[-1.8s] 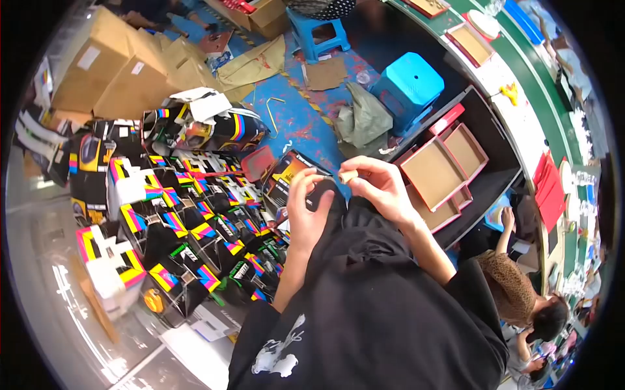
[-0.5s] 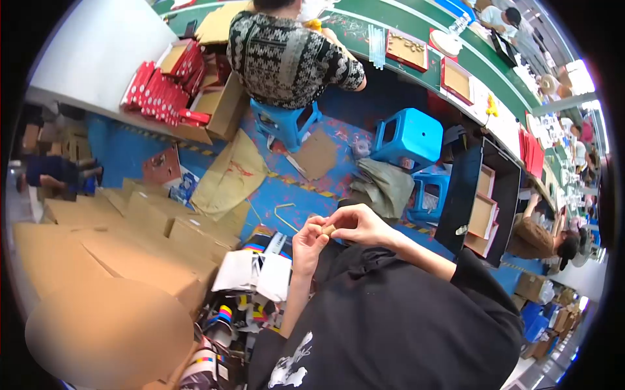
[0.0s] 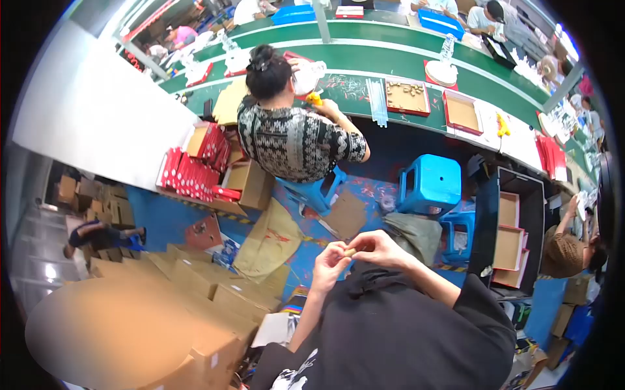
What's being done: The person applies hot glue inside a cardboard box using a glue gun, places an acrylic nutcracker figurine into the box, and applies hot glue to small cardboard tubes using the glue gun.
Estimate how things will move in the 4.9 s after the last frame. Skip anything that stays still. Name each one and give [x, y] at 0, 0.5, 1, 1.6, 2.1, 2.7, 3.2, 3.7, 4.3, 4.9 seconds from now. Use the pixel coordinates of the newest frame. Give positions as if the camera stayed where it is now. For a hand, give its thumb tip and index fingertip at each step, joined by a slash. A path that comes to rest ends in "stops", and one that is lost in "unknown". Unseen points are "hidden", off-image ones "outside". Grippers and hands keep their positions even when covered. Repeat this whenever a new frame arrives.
small brown cardboard tube: [350, 253] [388, 206] [367, 176] [361, 198] [350, 205] [392, 219] [390, 211] [374, 191] [394, 158] [422, 119]
left hand: [350, 258]/[346, 255] [384, 209]/[379, 205] [364, 177]/[358, 174] [359, 203]/[356, 195] [346, 207]/[340, 202] [389, 221]/[388, 211] [389, 214]/[388, 206] [374, 193]/[372, 192] [393, 162]/[392, 162] [424, 123]/[423, 124]
right hand: [353, 256]/[349, 249] [390, 210]/[389, 203] [370, 182]/[368, 176] [365, 200]/[361, 194] [358, 207]/[356, 204] [393, 221]/[392, 217] [392, 212]/[391, 207] [379, 193]/[376, 186] [396, 157]/[395, 150] [422, 115]/[422, 117]

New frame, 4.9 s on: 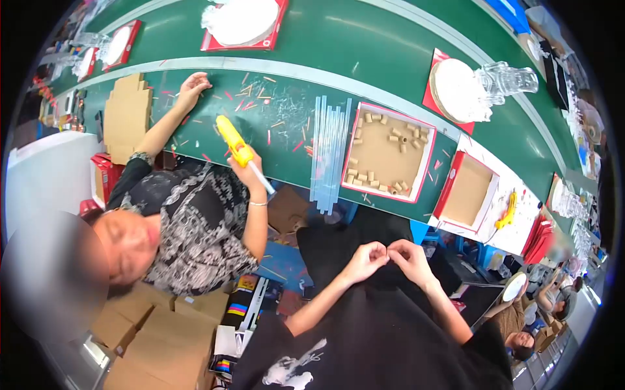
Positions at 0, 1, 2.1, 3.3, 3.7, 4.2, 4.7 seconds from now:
small brown cardboard tube: [388, 253] hidden hidden hidden hidden hidden [441, 260]
left hand: [388, 258]/[386, 256] [408, 245]/[404, 246] [375, 241]/[374, 240] [332, 213]/[331, 215] [349, 202]/[348, 202] [389, 220]/[391, 218] [436, 241]/[436, 242]
right hand: [390, 252]/[390, 251] [414, 237]/[412, 234] [420, 226]/[428, 229] [412, 165]/[413, 157] [444, 209]/[449, 202] [433, 204]/[438, 198] [440, 255]/[441, 259]

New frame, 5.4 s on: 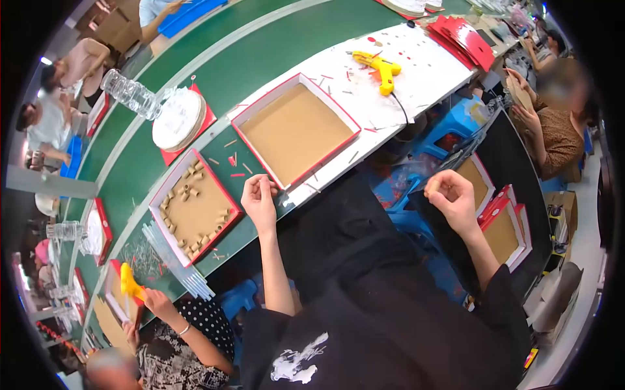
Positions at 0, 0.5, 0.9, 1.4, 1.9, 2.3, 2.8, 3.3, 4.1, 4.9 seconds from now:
small brown cardboard tube: [428, 193] [360, 179] [355, 186] [336, 179] [326, 184] [323, 190] [324, 190] [326, 190] [326, 166] [323, 140]
left hand: [263, 177]/[267, 176] [265, 205]/[272, 195] [285, 251]/[287, 244] [261, 191]/[254, 183] [320, 202]/[317, 194] [323, 197]/[322, 191] [324, 194]/[321, 184] [320, 193]/[319, 186] [299, 182]/[303, 192] [311, 184]/[310, 180]
right hand: [430, 193]/[434, 187] [365, 181]/[344, 167] [364, 188]/[345, 174] [342, 185]/[329, 175] [330, 187]/[321, 178] [328, 191]/[320, 189] [326, 181]/[320, 188] [326, 184]/[321, 189] [331, 167]/[326, 165] [327, 145]/[319, 134]

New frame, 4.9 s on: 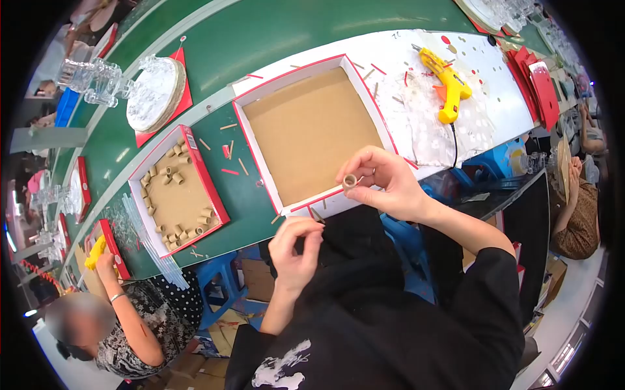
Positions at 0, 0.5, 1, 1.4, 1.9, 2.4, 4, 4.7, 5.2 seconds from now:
small brown cardboard tube: [350, 181] [358, 133] [354, 136] [358, 150] [365, 197] [342, 238] hidden [383, 53] [374, 63]
left hand: [315, 228]/[316, 225] [262, 196]/[265, 193] [263, 194]/[264, 192] [261, 193]/[262, 190] [263, 196]/[263, 191] [249, 256]/[261, 230] [411, 319]/[414, 261] [244, 194]/[253, 182] [251, 191]/[257, 181]
right hand: [352, 190]/[347, 172] [364, 141]/[355, 122] [362, 145]/[356, 132] [366, 159]/[362, 144] [371, 207]/[365, 192] [351, 247]/[339, 235] [358, 255]/[340, 249] [381, 55]/[384, 48] [426, 83]/[435, 85]

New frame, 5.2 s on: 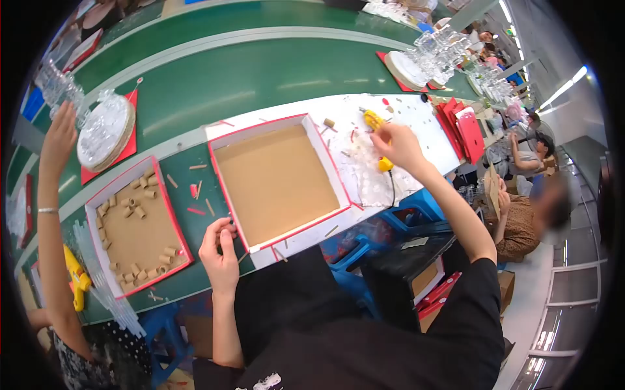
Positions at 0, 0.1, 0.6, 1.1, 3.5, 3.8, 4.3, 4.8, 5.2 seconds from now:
yellow hot glue gun: [377, 129] [383, 135] [390, 134] [385, 121] [303, 163] [335, 154] [336, 152] [325, 197] [324, 195]
empty red-edged cardboard box: [278, 181] [278, 181] [278, 181] [277, 182] [266, 203] stops
left hand: [223, 228]/[228, 220] [225, 228]/[229, 221] [226, 231]/[229, 223] [260, 247]/[251, 226] [230, 243]/[222, 234] stops
right hand: [372, 138]/[379, 139] [385, 155]/[396, 163] [401, 142]/[394, 153] [401, 162]/[381, 134] [301, 184]/[297, 174] [329, 170]/[325, 169] [330, 168]/[328, 171] [325, 220]/[321, 213] [323, 216]/[322, 215]

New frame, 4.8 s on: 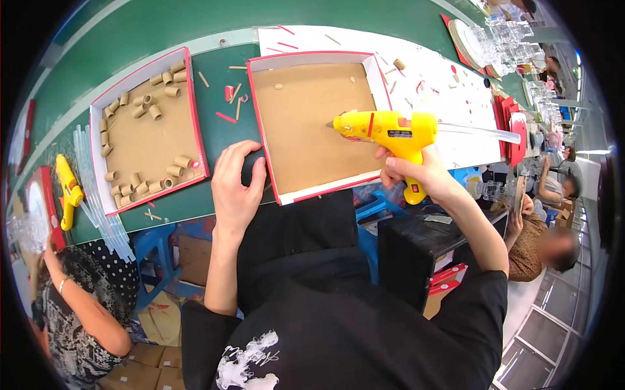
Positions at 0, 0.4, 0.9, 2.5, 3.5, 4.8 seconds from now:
yellow hot glue gun: [395, 136] [393, 137] [388, 173] [425, 174] [462, 135] [470, 140]
empty red-edged cardboard box: [320, 125] [320, 125] [320, 125] [320, 125] [335, 122] [344, 125]
clear acrylic nutcracker figurine: [482, 42] [482, 42] [482, 42] [482, 42] [482, 42] [509, 37]
left hand: [260, 159]/[255, 146] [257, 160]/[255, 147] [260, 159]/[256, 146] [260, 159]/[255, 146] [264, 167]/[254, 131] [272, 172]/[267, 138]
right hand: [387, 163]/[381, 154] [383, 158]/[379, 156] [385, 203]/[372, 178] [421, 196]/[416, 186] [455, 138]/[444, 144] unknown

